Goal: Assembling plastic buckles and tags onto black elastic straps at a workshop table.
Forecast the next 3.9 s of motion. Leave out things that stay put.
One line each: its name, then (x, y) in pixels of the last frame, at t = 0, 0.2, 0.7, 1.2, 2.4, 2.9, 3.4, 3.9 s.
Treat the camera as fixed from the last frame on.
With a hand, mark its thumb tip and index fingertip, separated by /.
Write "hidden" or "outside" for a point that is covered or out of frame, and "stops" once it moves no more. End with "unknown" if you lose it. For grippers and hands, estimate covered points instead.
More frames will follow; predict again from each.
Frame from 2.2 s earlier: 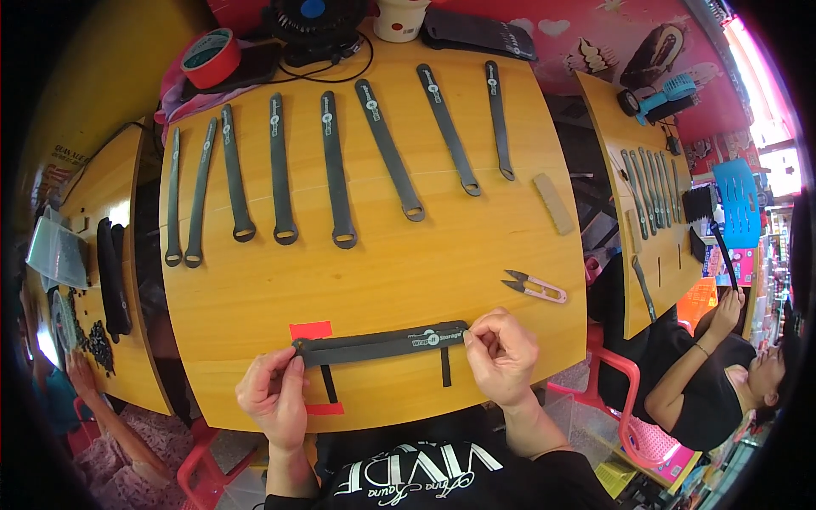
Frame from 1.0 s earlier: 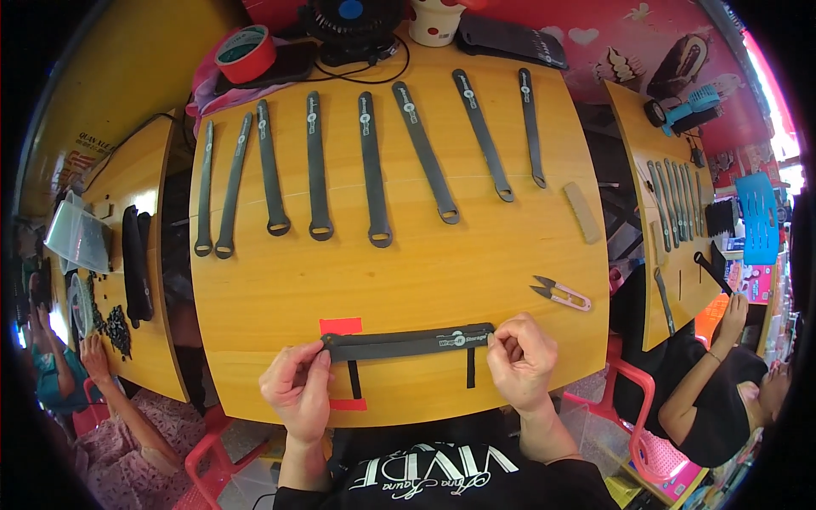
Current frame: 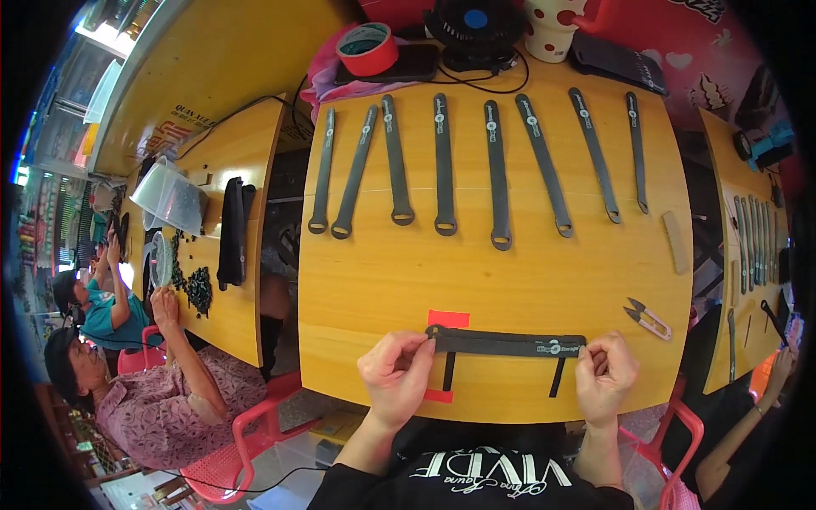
black strap with white logo: (323, 172) (323, 172) (323, 172) (323, 172) (323, 172) (323, 172) (333, 161) (213, 262)
left hand: (428, 341)/(424, 340) (430, 340)/(427, 339) (430, 338)/(428, 337) (428, 341)/(427, 337) (481, 388)/(454, 315) (474, 367)/(447, 298) (324, 203)/(307, 206) (229, 275)/(240, 277)
right hand: (589, 352)/(593, 357) (589, 351)/(594, 357) (590, 351)/(594, 356) (588, 350)/(592, 355) (543, 304)/(556, 303) (611, 270)/(617, 259) (567, 382)/(559, 379) (493, 433)/(486, 421)

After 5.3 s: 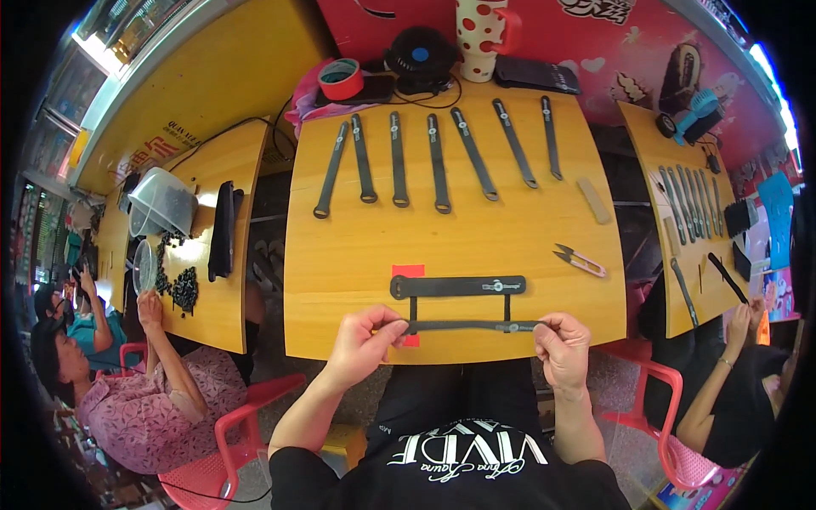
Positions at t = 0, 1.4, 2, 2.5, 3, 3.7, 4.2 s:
black strap with white logo: (472, 325) (467, 268) (467, 269) (468, 272) (467, 275) (459, 283) (454, 285)
left hand: (404, 327)/(406, 332) (385, 303)/(387, 299) (384, 302)/(389, 299) (385, 302)/(388, 299) (386, 303)/(390, 300) (397, 301)/(397, 301) (394, 302)/(384, 297)
right hand: (536, 328)/(537, 326) (526, 302)/(534, 295) stops

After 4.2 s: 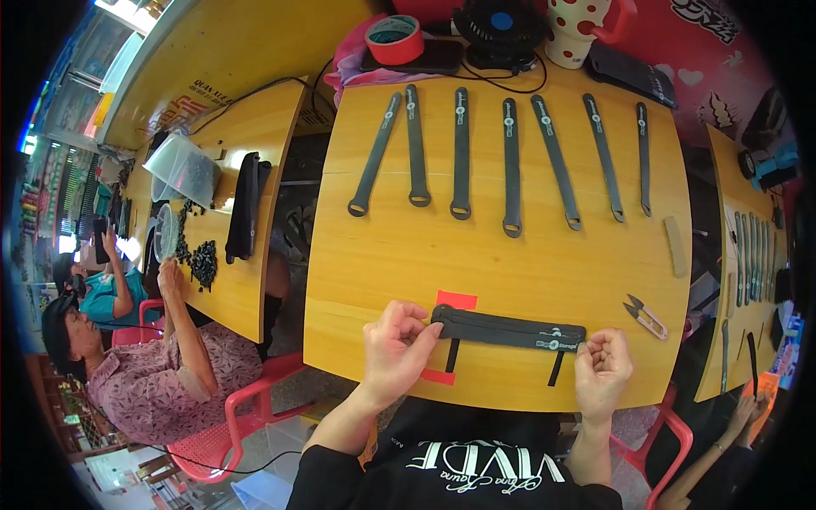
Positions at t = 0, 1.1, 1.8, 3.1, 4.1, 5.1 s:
black strap with white logo: (375, 154) (375, 154) (375, 154) (443, 447) (514, 364) (512, 350)
left hand: (434, 326)/(423, 319) (432, 315)/(427, 311) (484, 335)/(468, 268) (411, 426)/(405, 420) (433, 348)/(435, 337) (427, 338)/(423, 329)
right hand: (584, 346)/(592, 341) (582, 336)/(589, 338) (590, 303)/(594, 307) (484, 450)/(483, 417) (577, 366)/(580, 353) (577, 356)/(589, 351)

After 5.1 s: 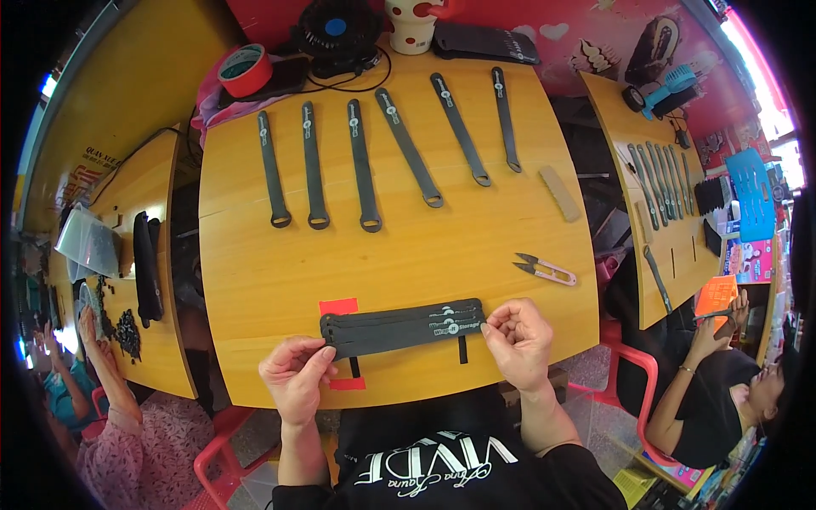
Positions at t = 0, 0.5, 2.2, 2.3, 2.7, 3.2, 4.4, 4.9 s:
left hand: (328, 349)/(321, 341) (325, 350)/(320, 341) (325, 346)/(322, 341) (325, 346)/(321, 341) (325, 344)/(322, 339) (334, 339)/(330, 336) (336, 338)/(332, 339) (332, 326)/(330, 325)

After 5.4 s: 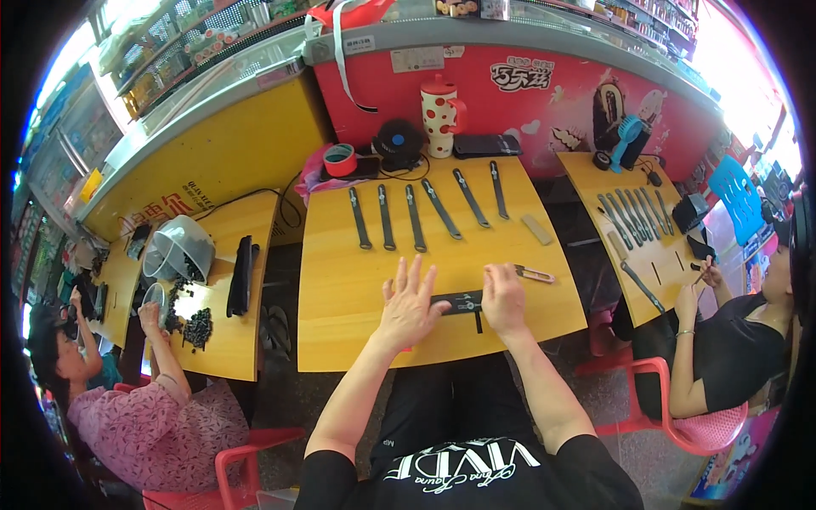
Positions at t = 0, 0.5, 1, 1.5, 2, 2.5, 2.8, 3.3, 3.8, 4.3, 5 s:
black strap with white logo: (358, 218) (358, 218) (322, 226) (489, 363) (466, 346) (448, 318) stops
left hand: (445, 304)/(431, 268) (391, 259)/(376, 256) (328, 243)/(319, 248) (424, 375)/(423, 369) (412, 360)/(416, 354) (395, 332)/(392, 326) (393, 334)/(390, 328) stops
right hand: (488, 280)/(488, 270) (494, 269)/(492, 260) (488, 270)/(491, 261) (488, 370)/(470, 334) (511, 346)/(508, 339) (503, 325)/(503, 316) stops

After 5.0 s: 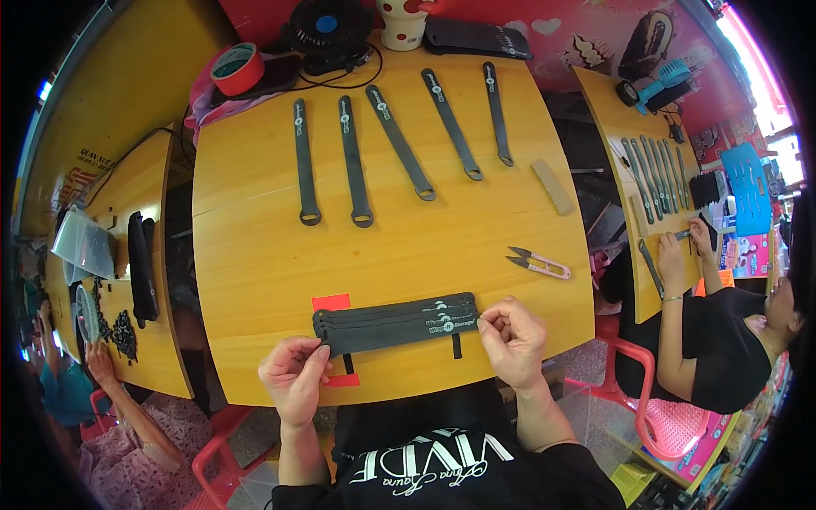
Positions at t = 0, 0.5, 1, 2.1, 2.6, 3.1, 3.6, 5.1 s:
black strap with white logo: (303, 162) (303, 162) (303, 162) (303, 162) (303, 162) (303, 162) (303, 162) (174, 320)
left hand: (322, 349)/(318, 344) (321, 349)/(317, 345) (323, 349)/(318, 345) (329, 340)/(323, 342) (331, 340)/(322, 343) (330, 336)/(322, 338) (334, 320)/(312, 298) (234, 344)/(227, 348)
right hand: (483, 321)/(489, 323) (483, 321)/(488, 322) (485, 322)/(488, 322) (489, 318)/(494, 319) (491, 315)/(496, 319) (489, 313)/(496, 314) (481, 285)/(487, 281) (423, 385)/(417, 371)

